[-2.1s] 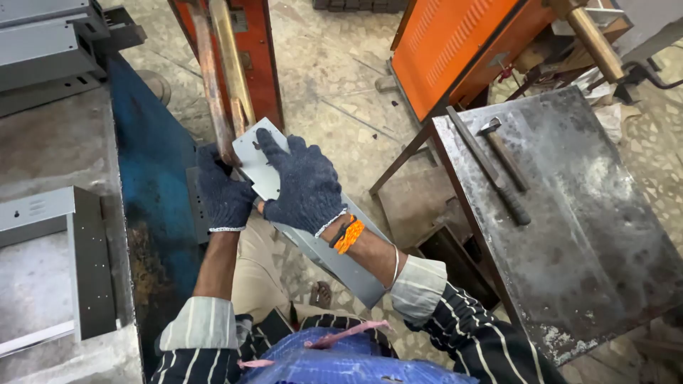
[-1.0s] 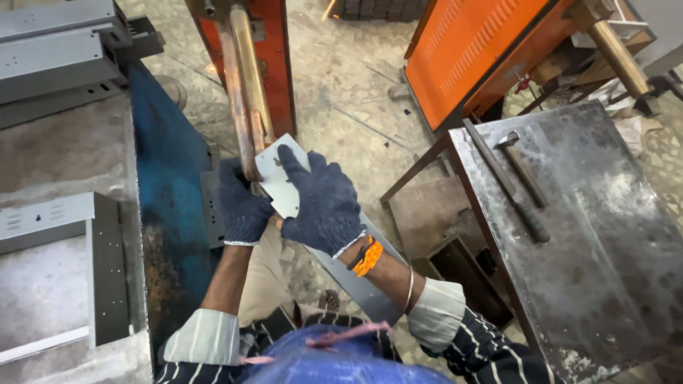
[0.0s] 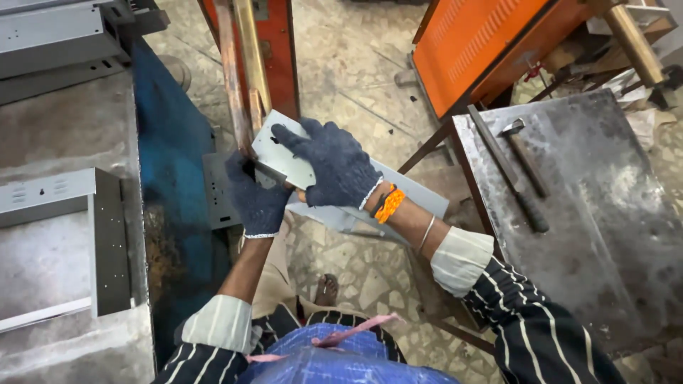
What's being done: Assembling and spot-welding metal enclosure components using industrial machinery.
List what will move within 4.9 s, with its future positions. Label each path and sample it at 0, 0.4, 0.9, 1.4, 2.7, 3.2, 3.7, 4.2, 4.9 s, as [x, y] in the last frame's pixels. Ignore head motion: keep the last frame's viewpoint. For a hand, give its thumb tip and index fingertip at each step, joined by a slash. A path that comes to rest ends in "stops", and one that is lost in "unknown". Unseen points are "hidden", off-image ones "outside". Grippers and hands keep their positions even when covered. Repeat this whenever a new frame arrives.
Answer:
grey sheet-metal enclosure frame: [336, 192] [337, 180] [332, 197] [317, 229] [421, 236] [347, 230] [326, 232] [320, 233] [292, 263]
small L-shaped metal piece: hidden hidden hidden hidden [353, 162] [423, 176] [341, 175] [360, 200] [270, 192]
left hand: [297, 175]/[251, 152] [301, 176]/[257, 162] [295, 177]/[254, 149] [290, 190]/[259, 153] [344, 175]/[342, 185] [410, 192]/[407, 192] [332, 200]/[325, 200] [351, 211]/[351, 192] [259, 204]/[263, 217]
right hand: [303, 192]/[273, 130] [305, 193]/[275, 136] [300, 197]/[279, 132] [284, 215]/[294, 141] [513, 252]/[563, 172] [401, 223]/[402, 219] [382, 230]/[389, 212] [344, 233]/[351, 217] [355, 244]/[353, 218]

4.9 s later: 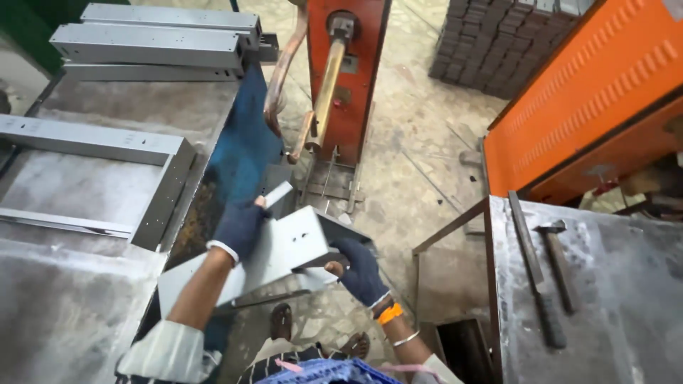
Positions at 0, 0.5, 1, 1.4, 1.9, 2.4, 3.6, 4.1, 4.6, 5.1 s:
grey sheet-metal enclosure frame: [267, 261] [226, 246] [220, 206] [236, 190] [229, 196] [228, 187] [244, 208] [240, 203] [240, 203] [234, 200]
small L-shaped metal piece: [276, 195] [243, 169] [239, 131] [244, 115] [233, 154] [268, 160] [307, 155] [303, 145] [299, 139] hidden
left hand: [262, 200]/[264, 215] [229, 175]/[234, 181] [221, 133]/[230, 146] [227, 120]/[234, 130] [216, 143]/[228, 154] [234, 135]/[238, 120] [257, 145]/[248, 132] [254, 145]/[249, 136] stops
right hand: [327, 265]/[337, 243] [292, 214]/[302, 192] [249, 191]/[289, 137] [262, 169]/[293, 128] [270, 159]/[294, 150] [261, 149]/[266, 148] [315, 164]/[314, 154] [307, 148]/[305, 138] [299, 141]/[299, 134] [293, 132]/[286, 130]

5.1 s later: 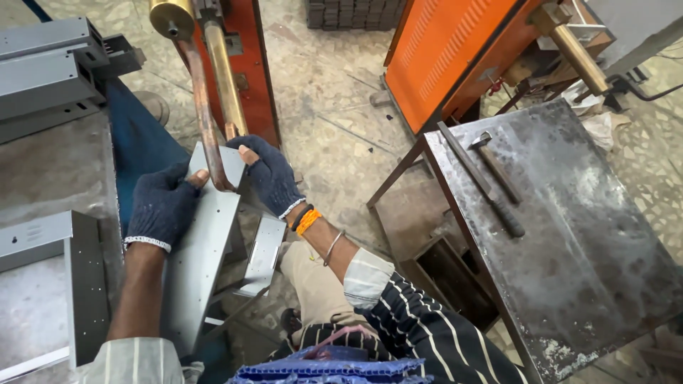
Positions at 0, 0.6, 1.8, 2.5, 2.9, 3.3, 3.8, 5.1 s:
grey sheet-metal enclosure frame: [213, 245] [215, 248] [211, 246] [213, 251] [214, 250] [212, 250] [211, 251] [163, 241]
left hand: [203, 174]/[193, 169] [205, 174]/[191, 169] [200, 181]/[192, 175] [204, 185]/[184, 179] stops
right hand: [244, 147]/[232, 147] [252, 156]/[237, 148] [247, 167]/[235, 155] [250, 170]/[239, 157] [246, 175]/[239, 154] [242, 203]/[241, 158] [234, 202]/[241, 161] [242, 218]/[241, 169]

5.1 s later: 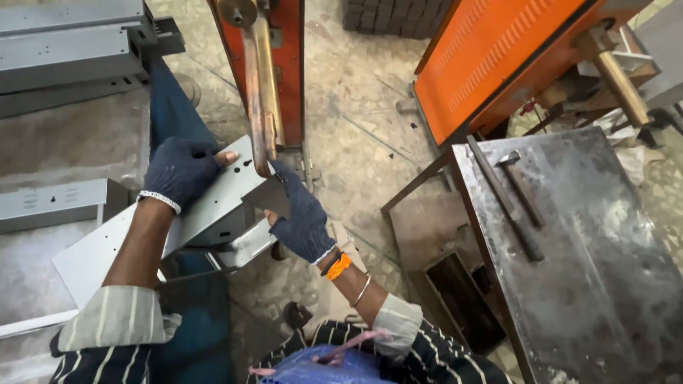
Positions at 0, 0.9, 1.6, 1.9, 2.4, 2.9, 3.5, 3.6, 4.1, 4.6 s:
grey sheet-metal enclosure frame: [192, 224] [228, 254] [252, 299] [292, 287] [342, 259] [436, 297] [657, 233] [676, 229] [677, 221] outside
small L-shaped metal piece: hidden [303, 196] [340, 186] [366, 219] [356, 181] [352, 190] [466, 165] [480, 164] [520, 155] [513, 158]
left hand: [234, 158]/[218, 165] [234, 178]/[226, 203] [294, 216]/[283, 217] [364, 224]/[358, 213] [368, 197]/[362, 205] [365, 198]/[365, 194] [477, 169]/[471, 178] [492, 167]/[484, 177] [530, 160]/[521, 172] [523, 163]/[516, 172]
right hand: [271, 211]/[277, 161] [310, 207]/[301, 186] [353, 192]/[353, 185] [383, 214]/[380, 205] [415, 265]/[425, 246] [458, 301]/[494, 290] [655, 159]/outside [671, 155]/outside [682, 167]/outside outside

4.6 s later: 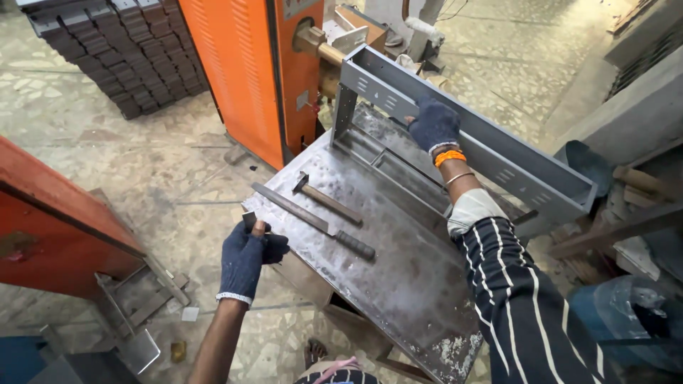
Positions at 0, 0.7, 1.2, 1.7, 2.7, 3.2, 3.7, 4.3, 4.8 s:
grey sheet-metal enclosure frame: [448, 155] outside stops
small L-shaped metal piece: [250, 221] [167, 321] outside outside outside outside outside outside outside
left hand: [258, 222]/[268, 226] [182, 299]/[189, 310] outside outside outside outside outside outside outside
right hand: [406, 119]/[418, 103] [200, 248]/[218, 243] outside outside [158, 347]/[149, 368] outside outside outside outside

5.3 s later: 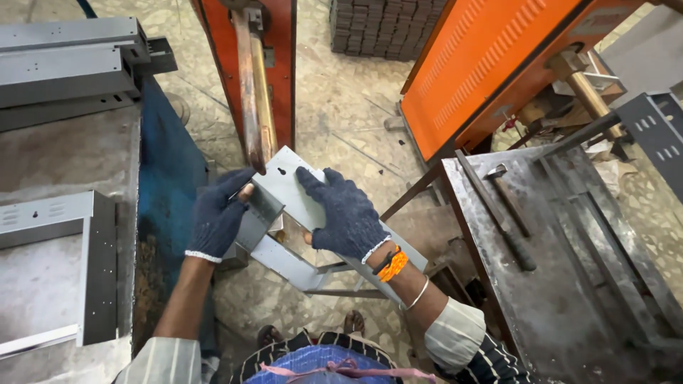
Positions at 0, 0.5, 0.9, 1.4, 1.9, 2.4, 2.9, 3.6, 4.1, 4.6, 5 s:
grey sheet-metal enclosure frame: [326, 233] [316, 233] [317, 235] [327, 227] [337, 221] [339, 221] [338, 226] stops
small L-shaped metal piece: [239, 193] [247, 186] [248, 183] [252, 178] [249, 176] [246, 174] [246, 179] hidden hidden hidden hidden
left hand: [251, 187]/[251, 171] [274, 185]/[266, 169] [271, 185]/[253, 158] [261, 180]/[261, 158] [261, 172]/[263, 160] [256, 172]/[257, 162] [253, 174]/[260, 166] [285, 206]/[260, 165] [290, 191]/[256, 171] stops
right hand: [308, 238]/[303, 171] [294, 233]/[302, 170] [294, 235]/[299, 172] [302, 231]/[301, 166] [306, 222]/[306, 161] [304, 224]/[305, 161] [303, 231]/[305, 167] stops

